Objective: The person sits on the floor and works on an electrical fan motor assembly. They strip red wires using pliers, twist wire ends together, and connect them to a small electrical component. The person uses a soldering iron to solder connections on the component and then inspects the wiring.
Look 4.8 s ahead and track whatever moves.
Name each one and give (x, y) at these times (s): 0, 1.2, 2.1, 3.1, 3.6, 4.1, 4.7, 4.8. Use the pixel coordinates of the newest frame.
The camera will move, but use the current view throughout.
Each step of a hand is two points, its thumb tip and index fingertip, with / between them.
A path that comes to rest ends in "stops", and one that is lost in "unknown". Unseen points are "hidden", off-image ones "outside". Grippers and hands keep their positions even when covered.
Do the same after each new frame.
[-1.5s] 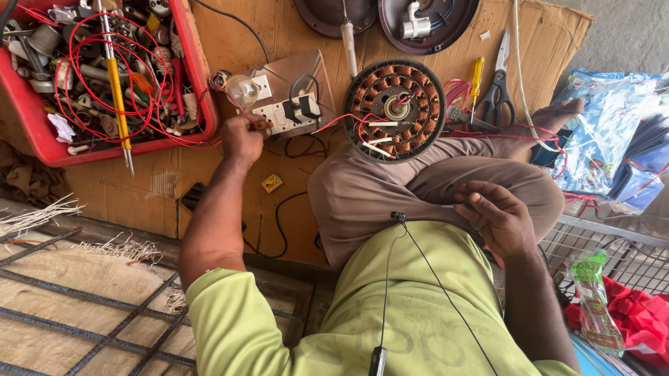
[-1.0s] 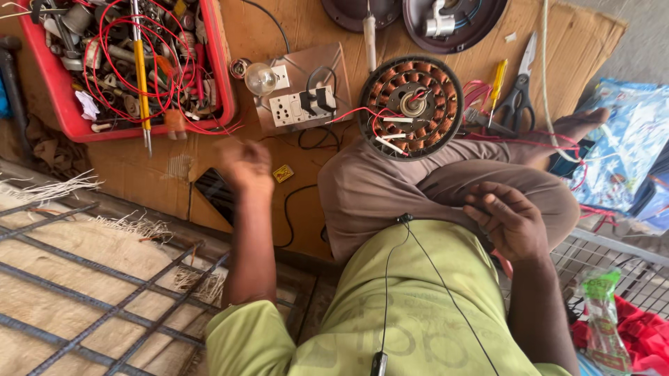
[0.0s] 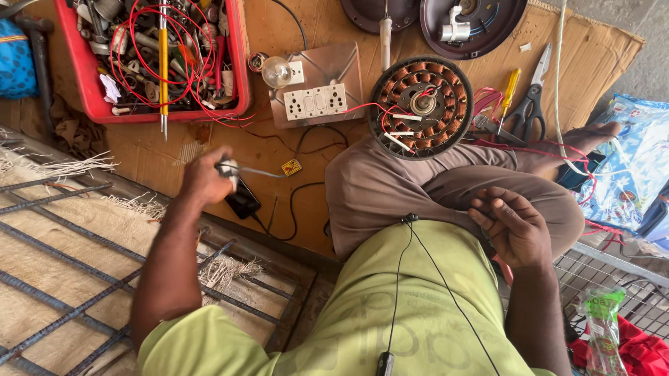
black and white charger plug: (227, 170) (275, 110) (279, 111) (305, 130) stops
left hand: (236, 180)/(237, 154) (272, 115)/(264, 107) (298, 121)/(277, 96) (151, 32)/(134, 26) (135, 5)/outside outside (116, 52)/(104, 44) (114, 59)/(95, 50)
right hand: (501, 204)/(491, 193) (502, 199)/(493, 188) (501, 200)/(492, 187) (567, 140)/(570, 141) unknown

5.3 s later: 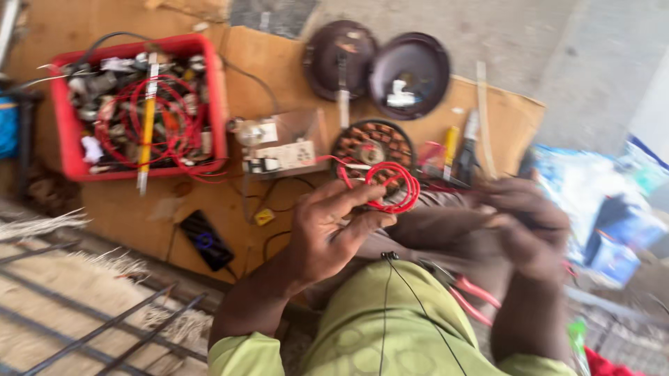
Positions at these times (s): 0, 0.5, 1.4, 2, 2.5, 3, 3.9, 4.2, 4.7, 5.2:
small coil of red wire: (389, 187) (482, 250) (431, 245) (415, 257) (372, 252) (367, 261) (350, 245) (345, 224) (360, 231) (383, 244)
left hand: (383, 217)/(383, 188) (471, 255)/(468, 231) (416, 236)/(420, 226) (417, 236)/(425, 234) (365, 238)/(372, 236) (364, 250)/(370, 249) (334, 234)/(339, 222) (314, 221)/(306, 204) (322, 235)/(326, 231) unknown
right hand: (499, 219)/(495, 204) (489, 249)/(481, 238) (461, 242)/(455, 239) (440, 214)/(439, 222) (476, 196)/(471, 197) (516, 190)/(517, 196) (428, 246)/(420, 236) (449, 241)/(439, 231) (449, 237)/(455, 233) (457, 233)/(464, 232)

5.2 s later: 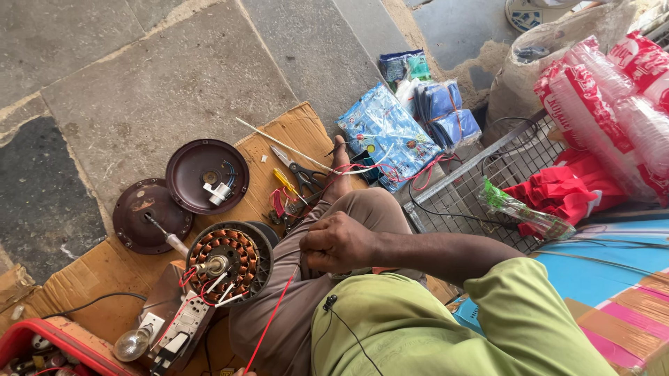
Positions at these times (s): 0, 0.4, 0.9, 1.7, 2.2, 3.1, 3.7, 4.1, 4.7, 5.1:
small coil of red wire: (268, 326) (202, 363) (291, 313) (295, 306) (294, 317) (298, 314) (301, 315) (300, 310) (313, 303) (311, 304)
right hand: (310, 256)/(312, 251) (343, 229)/(338, 228) (302, 256)/(289, 258) (301, 289)/(296, 289) (308, 284)/(301, 283) (307, 282)/(300, 281) (308, 275)/(302, 279) (310, 260)/(306, 261) (300, 258)/(298, 259) (301, 251)/(298, 253)

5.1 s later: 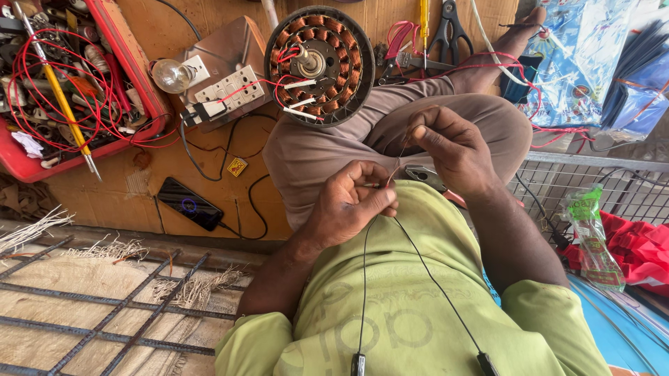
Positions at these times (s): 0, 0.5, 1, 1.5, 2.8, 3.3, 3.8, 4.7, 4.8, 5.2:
small coil of red wire: (387, 188) (387, 189) (390, 188) (388, 185) (396, 182) (396, 179) (402, 184) (396, 183) (379, 160) (374, 152)
left hand: (386, 190)/(389, 183) (376, 182)/(382, 183) (366, 174)/(371, 172) (368, 171)/(372, 170) (377, 176)/(378, 173) (379, 174)/(381, 170) (379, 174)/(381, 171) (390, 177)/(390, 163) (391, 176)/(394, 162) (385, 167)/(390, 157)
right hand: (422, 131)/(414, 129) (423, 138)/(417, 140) (413, 193)/(412, 195) (411, 202)/(412, 204) (406, 168)/(400, 154) (405, 188)/(394, 156) (405, 178)/(394, 157) (400, 173)/(396, 167) stops

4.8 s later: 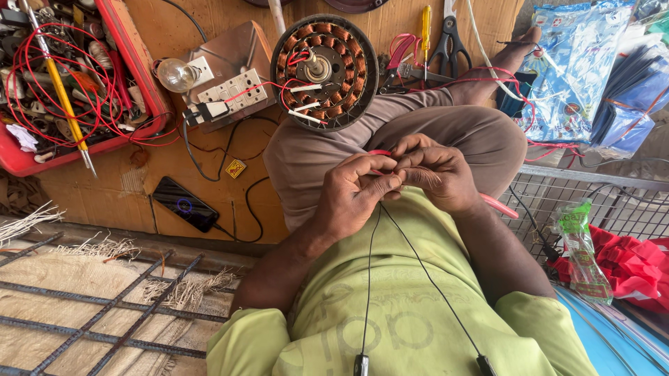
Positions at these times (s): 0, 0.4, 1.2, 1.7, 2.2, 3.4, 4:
left hand: (394, 178)/(397, 164) (388, 169)/(394, 159) (382, 157)/(389, 156) (393, 169)/(384, 168) (386, 163)/(374, 161) (393, 178)/(397, 170) (390, 175)/(401, 167)
right hand: (403, 176)/(399, 171) (403, 171)/(402, 167) (404, 168)/(403, 163) (409, 165)/(408, 162) (417, 158)/(414, 155) (424, 143)/(418, 143) (432, 146)/(427, 146)

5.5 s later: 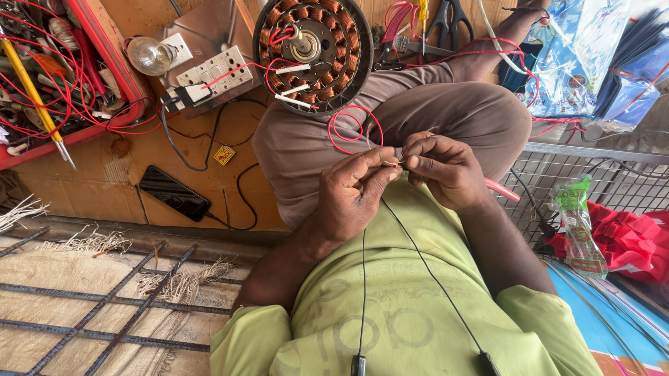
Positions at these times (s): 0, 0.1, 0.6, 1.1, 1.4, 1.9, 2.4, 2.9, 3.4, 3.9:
small coil of red wire: (355, 131) (357, 130) (359, 131) (379, 142) (379, 143) (377, 135) (376, 138) (376, 148) (398, 161) (480, 195)
left hand: (391, 168)/(394, 150) (392, 169)/(391, 147) (395, 176)/(396, 151) (394, 172)/(406, 170) (396, 176)/(406, 176) (395, 169)/(398, 168) (367, 157)/(369, 159) (360, 152)/(367, 159) (392, 162)/(399, 158) (465, 179)/(475, 167)
right hand: (415, 161)/(411, 160) (413, 159)/(409, 159) (418, 156)/(417, 155) (415, 159)/(414, 156) (412, 161)/(410, 157) (410, 166)/(402, 160) (426, 150)/(425, 149) (430, 157)/(426, 154) (463, 155)/(454, 152) (545, 176)/(540, 175)

